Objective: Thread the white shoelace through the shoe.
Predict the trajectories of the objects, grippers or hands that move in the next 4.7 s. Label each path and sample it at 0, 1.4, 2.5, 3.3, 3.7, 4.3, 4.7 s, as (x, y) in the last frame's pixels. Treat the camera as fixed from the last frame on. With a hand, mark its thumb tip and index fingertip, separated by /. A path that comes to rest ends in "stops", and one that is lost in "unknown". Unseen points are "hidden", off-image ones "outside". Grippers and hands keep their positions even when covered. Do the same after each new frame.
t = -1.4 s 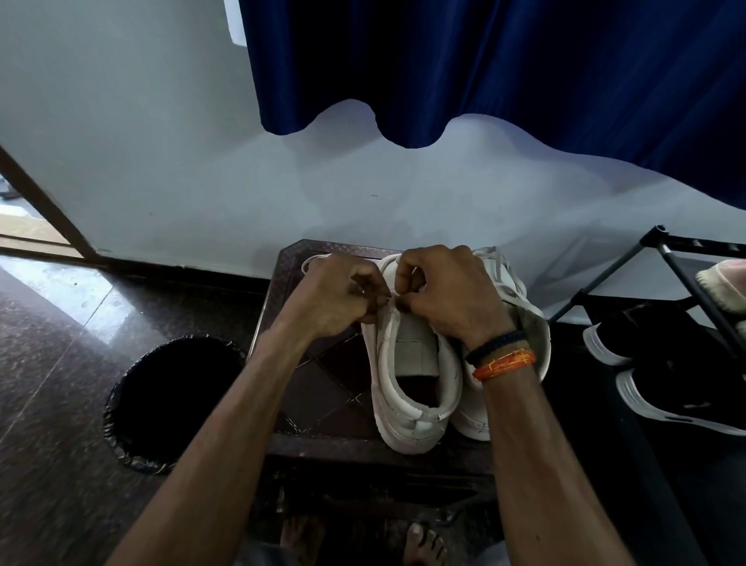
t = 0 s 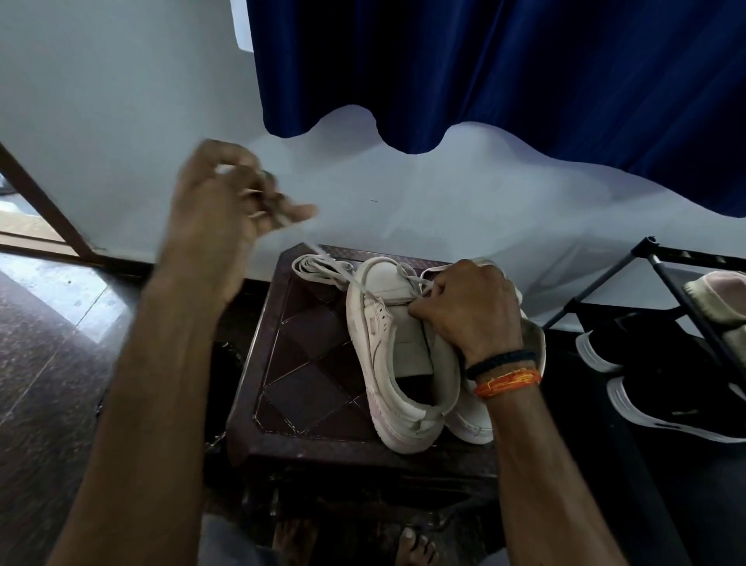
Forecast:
white shoelace: (321, 253) (362, 287) (307, 257) (336, 269) (327, 273) (336, 313) (337, 311)
white sneaker: (402, 354) (402, 354) (404, 352) (403, 356) (399, 356) (388, 348) (394, 350)
left hand: (257, 185)/(259, 170) (385, 297)/(370, 291) (285, 196)/(294, 204) (335, 218)/(342, 223) (326, 228)/(332, 233) (370, 292)/(363, 287) (381, 298)/(375, 276)
right hand: (414, 301)/(436, 301) (418, 295)/(438, 309) (414, 279)/(432, 302) (365, 303)/(379, 288) (360, 273)/(368, 276) (357, 263)/(363, 267) (355, 259)/(359, 264)

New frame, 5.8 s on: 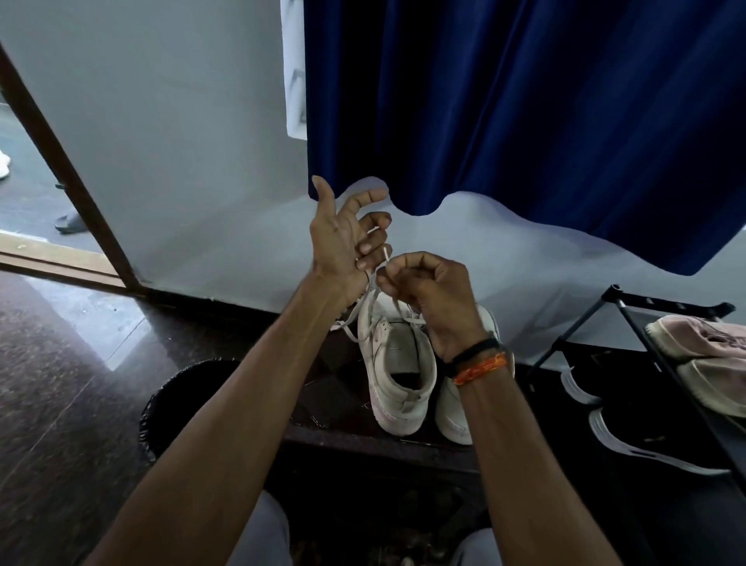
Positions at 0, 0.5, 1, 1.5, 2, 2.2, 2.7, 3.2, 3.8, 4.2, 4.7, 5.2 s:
white shoelace: (378, 278) (378, 273) (400, 297) (411, 298) (443, 242) (443, 226) (429, 208) (429, 200) (469, 120) (495, 77) (522, 30) (520, 38)
left hand: (316, 182)/(387, 198) (347, 171)/(404, 201) (402, 260)/(404, 263) (437, 253)/(435, 252) (429, 229)/(419, 250) (428, 337)/(411, 346) (412, 355)/(391, 348) (418, 138)/(428, 155) outside outside outside outside
right hand: (392, 275)/(389, 273) (386, 285)/(382, 280) (420, 276)/(418, 272) (437, 264)/(431, 266) (475, 184)/(467, 195) (472, 152)/(467, 162) (471, 96)/(464, 112) (474, 62)/(467, 81) outside outside outside outside

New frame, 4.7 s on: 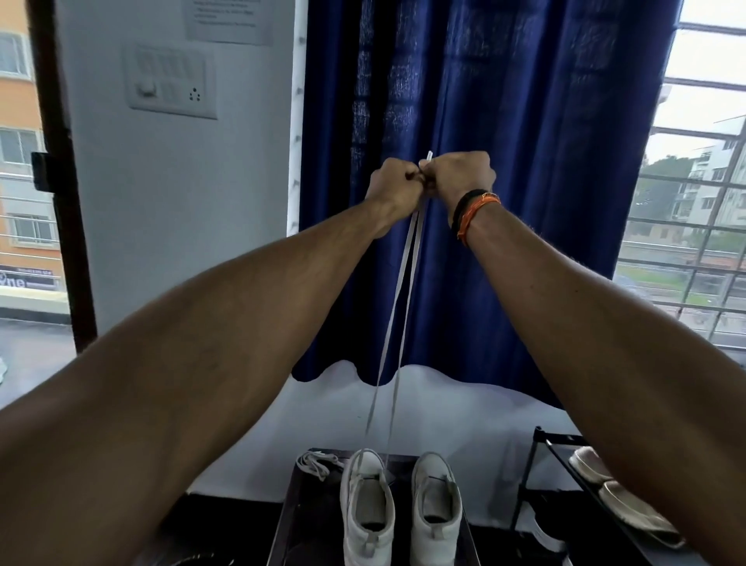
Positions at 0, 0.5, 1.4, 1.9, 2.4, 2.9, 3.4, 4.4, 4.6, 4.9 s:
white shoelace: (399, 309) (398, 312) (392, 465) (361, 472) (361, 468) (357, 472) stops
left hand: (413, 180)/(422, 195) (410, 184)/(416, 199) (295, 296)/(294, 292) (343, 388)/(342, 393) (350, 474)/(345, 474) (355, 479)/(358, 478) (346, 490)/(353, 476) (350, 482)/(354, 476) (355, 467)/(355, 478) (339, 489)/(353, 477)
right hand: (425, 164)/(426, 171) (420, 171)/(422, 177) (485, 307)/(479, 309) (405, 379)/(397, 378) (369, 460)/(369, 461) (371, 475)/(366, 471) (358, 474)/(357, 472) stops

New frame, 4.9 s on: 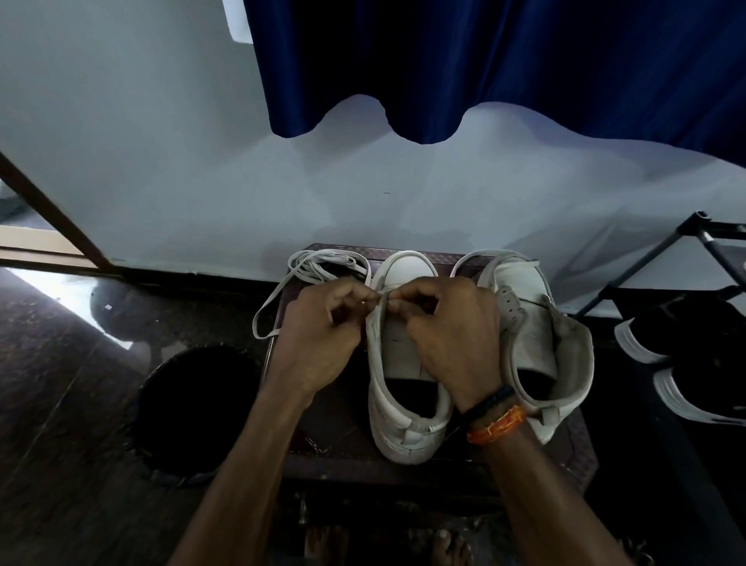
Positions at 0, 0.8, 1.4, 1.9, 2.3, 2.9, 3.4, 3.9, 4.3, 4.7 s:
white shoelace: (380, 295) (380, 299) (375, 300) (383, 302) (384, 297) (381, 301) (319, 274) (360, 299) (313, 288) (346, 297)
left hand: (360, 319)/(383, 305) (362, 298)/(369, 303) (349, 294)/(355, 301) (379, 298)/(378, 311) (371, 284)/(372, 300) (388, 309)/(380, 312) (249, 223)/(261, 235) (393, 304)/(384, 309) (278, 261)/(271, 278) (367, 298)/(348, 301)
right hand: (392, 299)/(387, 293) (394, 313)/(396, 319) (410, 329)/(405, 323) (402, 318)/(403, 319) (402, 321)/(402, 318) (404, 318)/(402, 318) (405, 324)/(405, 322) (403, 319)/(403, 318) (411, 323)/(411, 325) (407, 318)/(408, 326)

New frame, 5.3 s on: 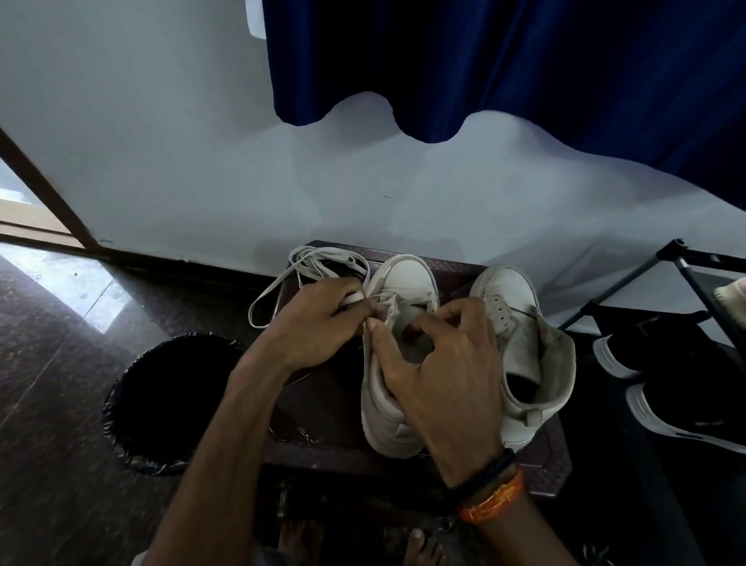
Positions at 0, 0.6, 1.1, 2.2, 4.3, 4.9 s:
white shoelace: (356, 299) (348, 307) (331, 327) (347, 316) (333, 243) (340, 300)
left hand: (378, 303)/(356, 324) (372, 312)/(343, 330) (334, 339)/(353, 350) (368, 271)/(360, 284) unknown
right hand: (376, 323)/(403, 337) (382, 315)/(406, 324) (410, 306)/(412, 321) (377, 305)/(385, 253) (392, 287)/(388, 301) (434, 282)/(432, 281)

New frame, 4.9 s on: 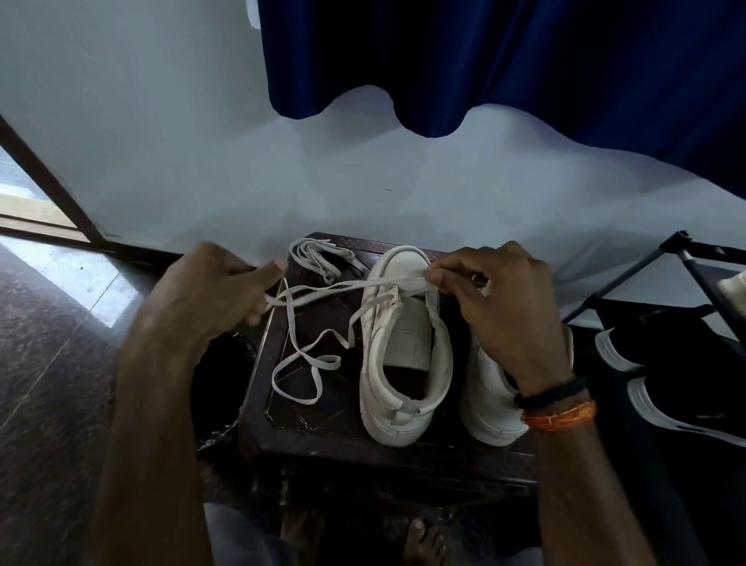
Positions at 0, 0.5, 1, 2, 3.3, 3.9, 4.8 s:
white shoelace: (338, 289) (393, 295) (389, 294) (302, 312) (304, 314) (308, 313) (459, 298)
left hand: (284, 255)/(261, 308) (426, 275)/(428, 266) (432, 271)/(429, 269) (427, 294)/(421, 297) (423, 297)/(424, 291) (423, 301)/(424, 290) (419, 308)/(441, 289)
right hand: (431, 271)/(430, 271) (439, 264)/(450, 257) (446, 271)/(443, 257) (439, 299)/(440, 302) (446, 307)/(436, 305) (444, 300)/(434, 299) (601, 238)/(597, 235)

